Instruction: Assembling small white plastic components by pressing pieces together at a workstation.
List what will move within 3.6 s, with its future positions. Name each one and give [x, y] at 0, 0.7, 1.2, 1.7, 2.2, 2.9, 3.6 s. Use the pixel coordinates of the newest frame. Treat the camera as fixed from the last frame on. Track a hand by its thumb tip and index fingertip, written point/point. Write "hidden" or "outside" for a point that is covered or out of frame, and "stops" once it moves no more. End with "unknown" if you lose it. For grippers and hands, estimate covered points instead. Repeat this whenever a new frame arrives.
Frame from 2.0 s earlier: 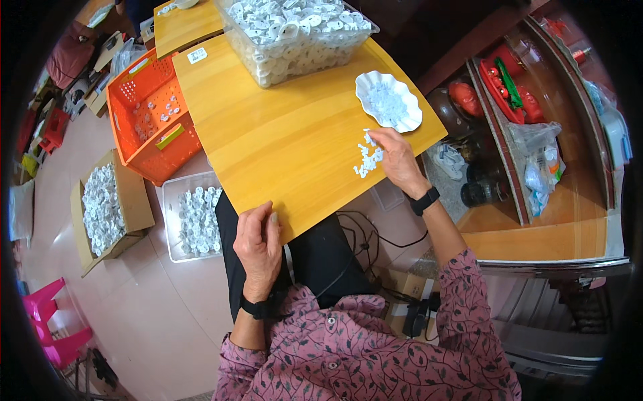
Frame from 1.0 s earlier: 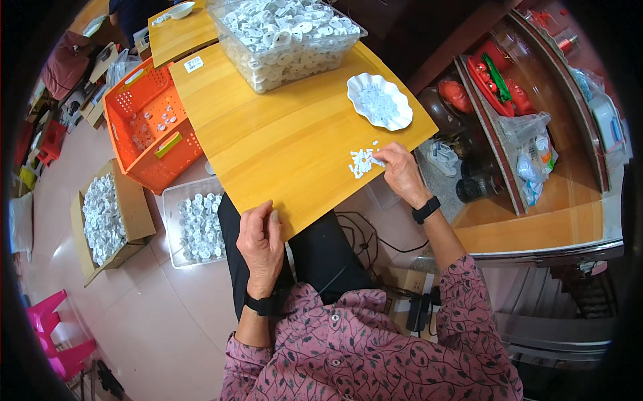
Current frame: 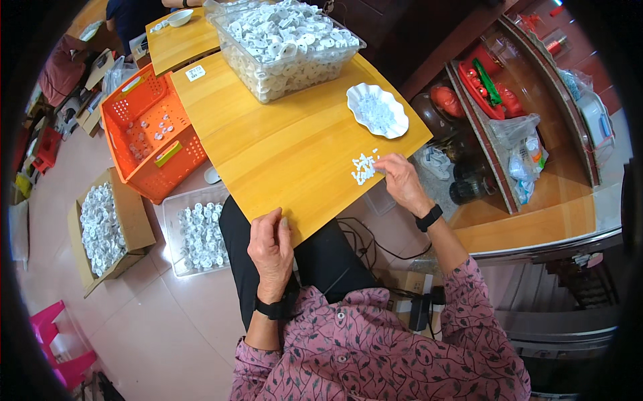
left hand: [282, 223]/[279, 213] [284, 223]/[280, 214] [285, 224]/[281, 215] [284, 224]/[280, 214] [281, 224]/[278, 215] [284, 208]/[281, 203] [301, 55]/[279, 37]
right hand: [390, 170]/[379, 166] [392, 178]/[380, 175] [401, 178]/[391, 171] [394, 173]/[384, 167] [387, 178]/[379, 175] [392, 160]/[383, 152] [347, 58]/[354, 34]

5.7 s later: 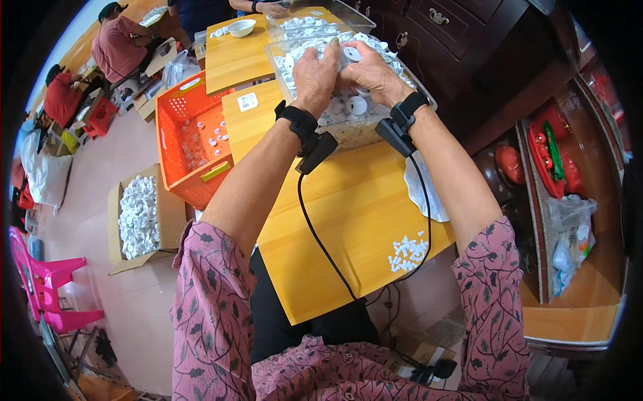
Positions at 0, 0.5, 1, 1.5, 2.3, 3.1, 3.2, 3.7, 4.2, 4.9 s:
handful of white plastic discs: [348, 57] [348, 54] [360, 164] [359, 187] [352, 187] [353, 198] stops
left hand: [333, 43]/[323, 56] [334, 37]/[330, 52] [353, 145]/[348, 146] [360, 180]/[349, 173] [348, 186]/[337, 171] [328, 195]/[322, 174] [330, 194]/[325, 174] [313, 95]/[293, 91] [344, 74]/[307, 41] [357, 77]/[335, 41]
right hand: [339, 80]/[338, 48] [337, 78]/[339, 42] [355, 189]/[359, 144] [361, 204]/[363, 169] [358, 197]/[355, 168] [394, 216]/[398, 216] [390, 223]/[394, 222] [413, 109]/[408, 88] [384, 74]/[381, 38] [370, 89]/[357, 47]

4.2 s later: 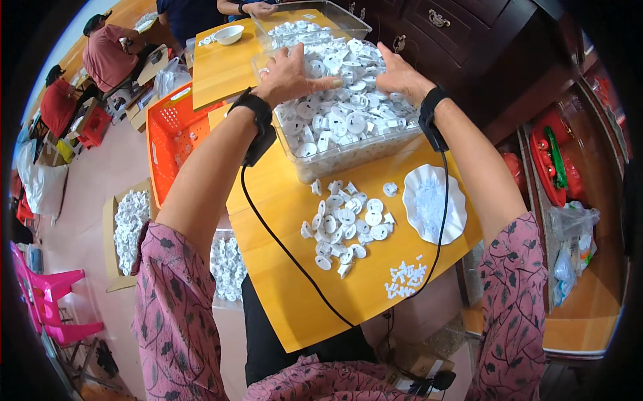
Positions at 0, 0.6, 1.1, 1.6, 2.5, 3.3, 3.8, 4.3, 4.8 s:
handful of white plastic discs: hidden [339, 67] [330, 63] [323, 59] [359, 173] [360, 185] [367, 191] hidden hidden
left hand: [335, 86]/[295, 49] [350, 91]/[325, 50] [346, 71]/[322, 48] [329, 56]/[320, 49] [370, 173]/[351, 158] [364, 193]/[354, 174] [373, 192]/[366, 190] [363, 154]/[351, 140] [358, 127]/[322, 98]
right hand: [379, 84]/[376, 44] [364, 103]/[349, 55] [339, 103]/[331, 53] [328, 97]/[323, 62] [352, 206]/[357, 159] [367, 196]/[364, 165] [383, 193]/[371, 174] [416, 114]/[415, 97] [387, 123]/[388, 84]

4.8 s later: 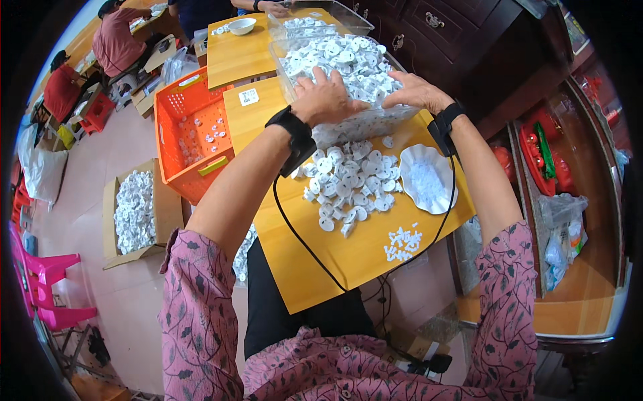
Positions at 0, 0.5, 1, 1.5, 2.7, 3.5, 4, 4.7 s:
handful of white plastic discs: hidden hidden [356, 83] [350, 79] [344, 60] [366, 143] [358, 159] [357, 170]
left hand: [360, 106]/[329, 81] [356, 78]/[322, 63] [354, 71]/[327, 63] [338, 62]/[312, 61] [336, 46]/[334, 42] [365, 128]/[356, 115] [357, 149]/[353, 140] [350, 153]/[345, 140]
right hand: [385, 104]/[386, 74] [370, 109]/[373, 71] [358, 107]/[366, 67] [343, 104]/[346, 63] [337, 88]/[335, 50] [360, 180]/[361, 124] [352, 185]/[358, 142] [360, 190]/[360, 148]

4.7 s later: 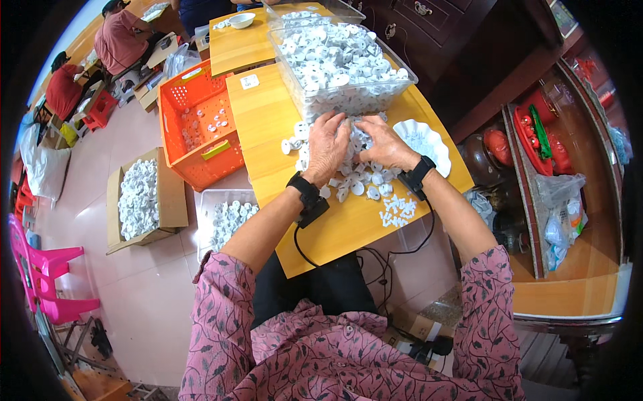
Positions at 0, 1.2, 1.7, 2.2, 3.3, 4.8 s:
round white plastic disc: hidden hidden hidden [395, 173] [381, 205] [334, 247]
left hand: [347, 125]/[342, 114] [302, 203]/[307, 197] [292, 224]/[301, 217] [300, 242]/[308, 236] [332, 242]/[336, 231] [332, 246]/[336, 237]
right hand: [357, 160]/[357, 122] [354, 86]/[330, 67] [390, 91]/[380, 82] [405, 179]/[403, 171] [392, 205]/[384, 198] [391, 236]/[390, 225]

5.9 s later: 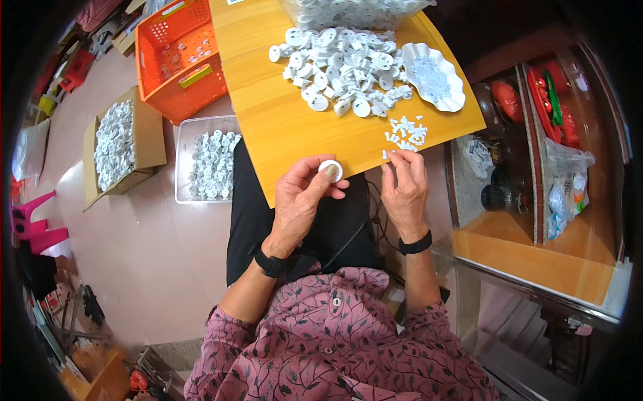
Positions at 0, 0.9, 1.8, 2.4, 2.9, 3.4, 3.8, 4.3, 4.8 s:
round white plastic disc: [331, 170] [334, 172] [342, 180] [340, 180] [337, 179] stops
small white plastic pin: hidden [386, 159] [355, 181] [351, 181] [356, 181] [354, 182] [348, 179] [343, 181] hidden
left hand: [328, 169]/[335, 160] [334, 169]/[341, 160] [339, 180]/[344, 183] [343, 185]/[345, 185] [335, 185]/[339, 160] [335, 189]/[337, 159] [330, 186]/[332, 156] [330, 190]/[328, 158] [335, 195]/[328, 159]
right hand: [389, 167]/[392, 153] [390, 162]/[389, 161] [366, 184]/[363, 181] [357, 186]/[356, 184] [365, 182]/[363, 183] [364, 185]/[361, 182] [355, 183]/[356, 180] [347, 182]/[351, 178] [348, 181]/[353, 177]

